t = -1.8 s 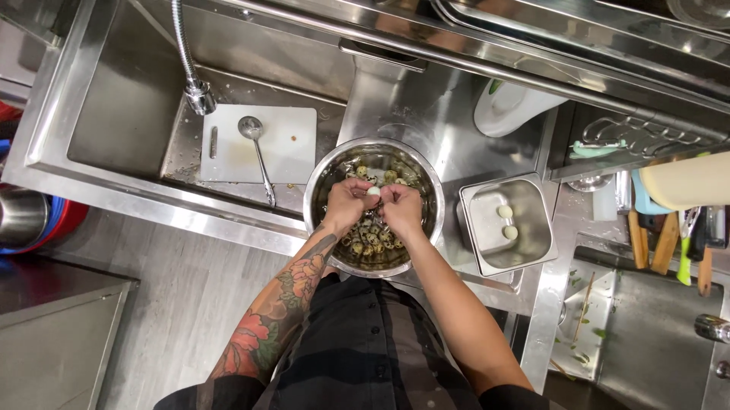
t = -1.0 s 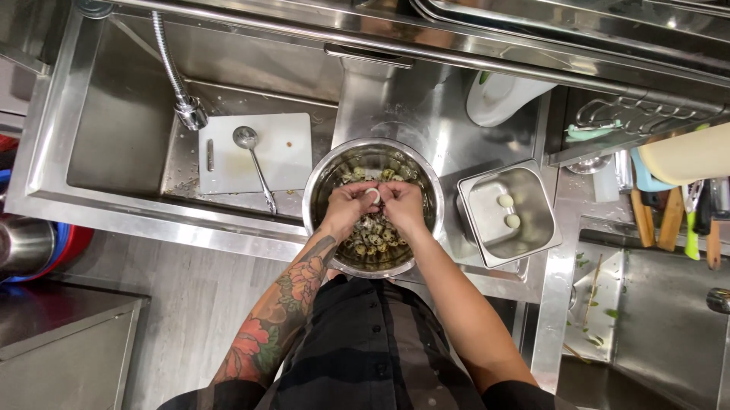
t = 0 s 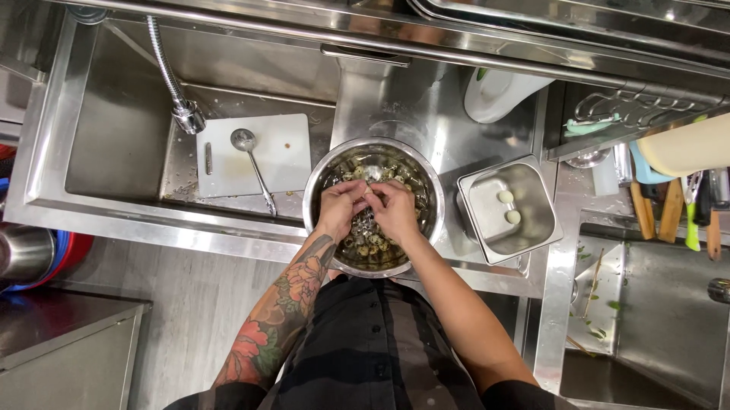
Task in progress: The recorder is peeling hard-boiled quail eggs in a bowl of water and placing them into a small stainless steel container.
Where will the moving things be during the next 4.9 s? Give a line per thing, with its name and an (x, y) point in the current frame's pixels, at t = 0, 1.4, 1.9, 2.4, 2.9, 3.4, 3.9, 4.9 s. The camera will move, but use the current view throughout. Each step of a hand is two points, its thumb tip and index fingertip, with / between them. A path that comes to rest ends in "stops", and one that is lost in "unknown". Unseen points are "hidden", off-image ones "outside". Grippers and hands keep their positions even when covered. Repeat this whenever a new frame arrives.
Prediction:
quail egg: (368, 196) (507, 217) stops
left hand: (361, 185)/(364, 181) (375, 195)/(376, 195) (374, 191)/(379, 187) (375, 191)/(381, 187) (373, 194)/(370, 186) (375, 202)/(372, 186) (375, 205)/(374, 192) (378, 203)/(370, 193)
right hand: (367, 197)/(370, 186) (383, 205)/(382, 186) (375, 199)/(372, 196) (377, 194)/(375, 201) (379, 198)/(376, 197) (378, 196)/(376, 190) (382, 198)/(380, 196) (383, 194)/(383, 196)

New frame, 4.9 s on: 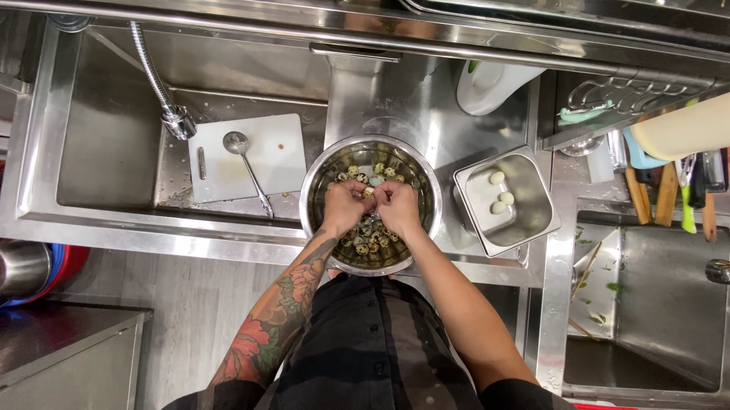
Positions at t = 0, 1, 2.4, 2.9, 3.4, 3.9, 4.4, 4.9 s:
left hand: (373, 199)/(364, 189) (373, 201)/(375, 184) stops

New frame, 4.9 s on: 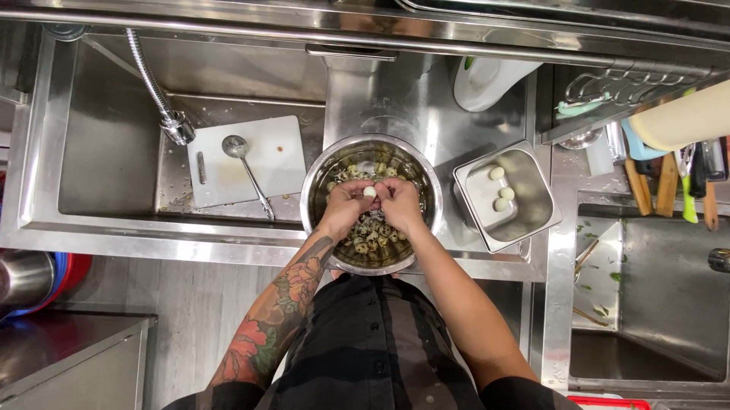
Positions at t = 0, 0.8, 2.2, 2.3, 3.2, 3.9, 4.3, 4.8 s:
quail egg: (370, 192) (367, 190) (375, 194) (373, 198) (367, 194) (365, 194) (420, 189) (503, 199)
left hand: (372, 199)/(375, 184) (371, 194)/(369, 183) (373, 194)/(375, 187) (371, 192)/(372, 190) (360, 187)/(364, 184) (363, 189)/(366, 184) (387, 182)/(389, 177) (364, 203)/(376, 194)
right hand: (377, 186)/(376, 189) (376, 190)/(377, 189) (384, 187)/(384, 189) (379, 188)/(380, 188) (375, 190)/(373, 185) (389, 193)/(382, 181) (411, 194)/(416, 182) (427, 201)/(426, 187)

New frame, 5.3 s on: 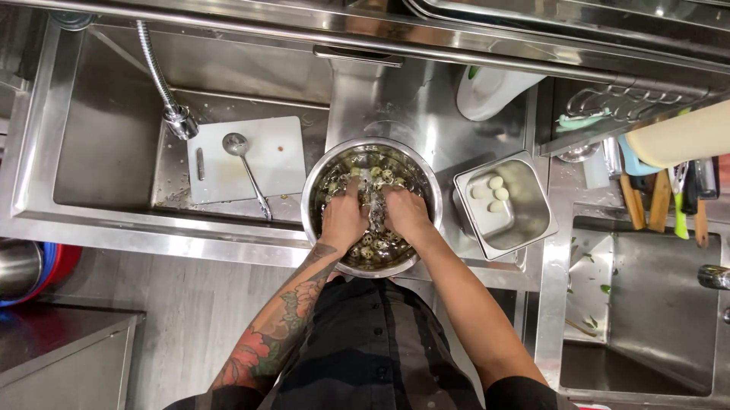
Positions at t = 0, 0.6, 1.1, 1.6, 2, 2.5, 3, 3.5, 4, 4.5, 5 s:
left hand: (364, 210)/(354, 180) (385, 193)/(388, 188) (380, 191)/(386, 191) (380, 199)/(385, 194) (377, 203)/(373, 190) (377, 202)/(375, 190) (377, 203)/(377, 191) (374, 202)/(379, 191) (373, 202)/(378, 190) (371, 205)/(379, 191) (376, 204)/(371, 193)
right hand: (393, 221)/(389, 197) (387, 190)/(381, 200) (385, 194)/(382, 192) (381, 193)/(380, 199) (382, 197)/(381, 194) (385, 197)/(383, 196) (388, 197)/(386, 198) (389, 205)/(387, 201) (381, 196)/(380, 194) (388, 199)/(386, 195) (384, 194)/(381, 201)

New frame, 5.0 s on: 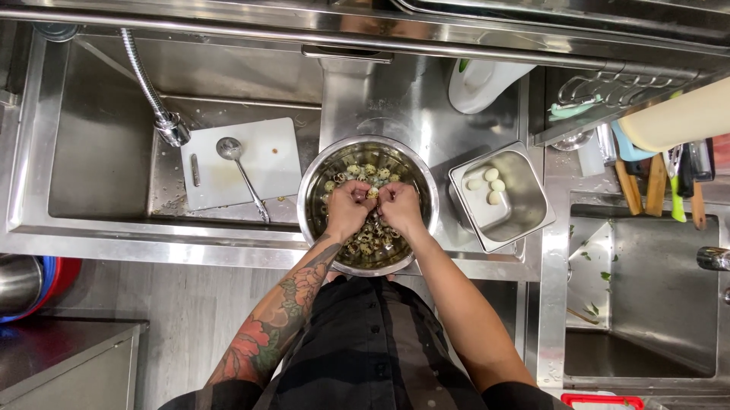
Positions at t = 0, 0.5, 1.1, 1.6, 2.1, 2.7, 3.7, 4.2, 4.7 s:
quail egg: (373, 192) (373, 191) (373, 194) (370, 195) (373, 195) (355, 192) (379, 192) (482, 193) (501, 210)
left hand: (374, 200)/(368, 189) (370, 196)/(370, 187) (374, 195)/(376, 188) (375, 201)/(371, 190) (375, 201)/(377, 189) (358, 187)/(355, 180) (370, 185)/(374, 187) (360, 187)/(366, 177) (361, 180)/(367, 192)
right hand: (381, 190)/(378, 197) (383, 193)/(387, 198) (382, 187)/(383, 191) (379, 192)/(379, 193) (384, 192)/(385, 197) (385, 186)/(384, 176) (373, 199)/(379, 178) (479, 195)/(488, 188) (369, 192)/(371, 180)

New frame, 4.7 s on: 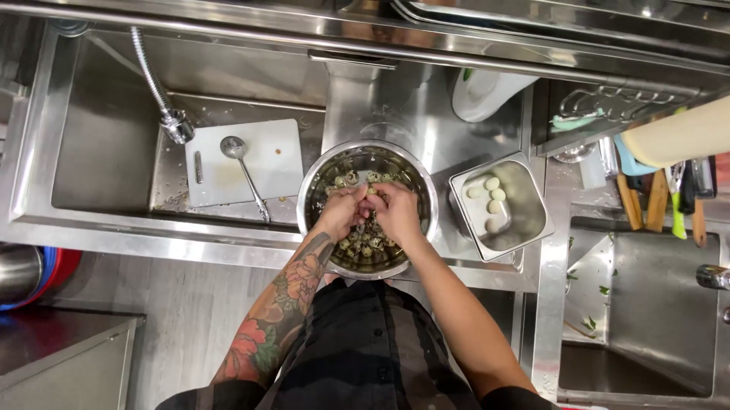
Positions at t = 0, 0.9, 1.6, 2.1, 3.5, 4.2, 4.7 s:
left hand: (364, 185)/(370, 197) (375, 200)/(374, 192) stops
right hand: (372, 196)/(374, 185) (381, 195)/(380, 192) (385, 201)/(385, 200) (383, 203)/(385, 201) (385, 198)/(384, 199) (382, 192)/(381, 193) (389, 204)/(390, 206)

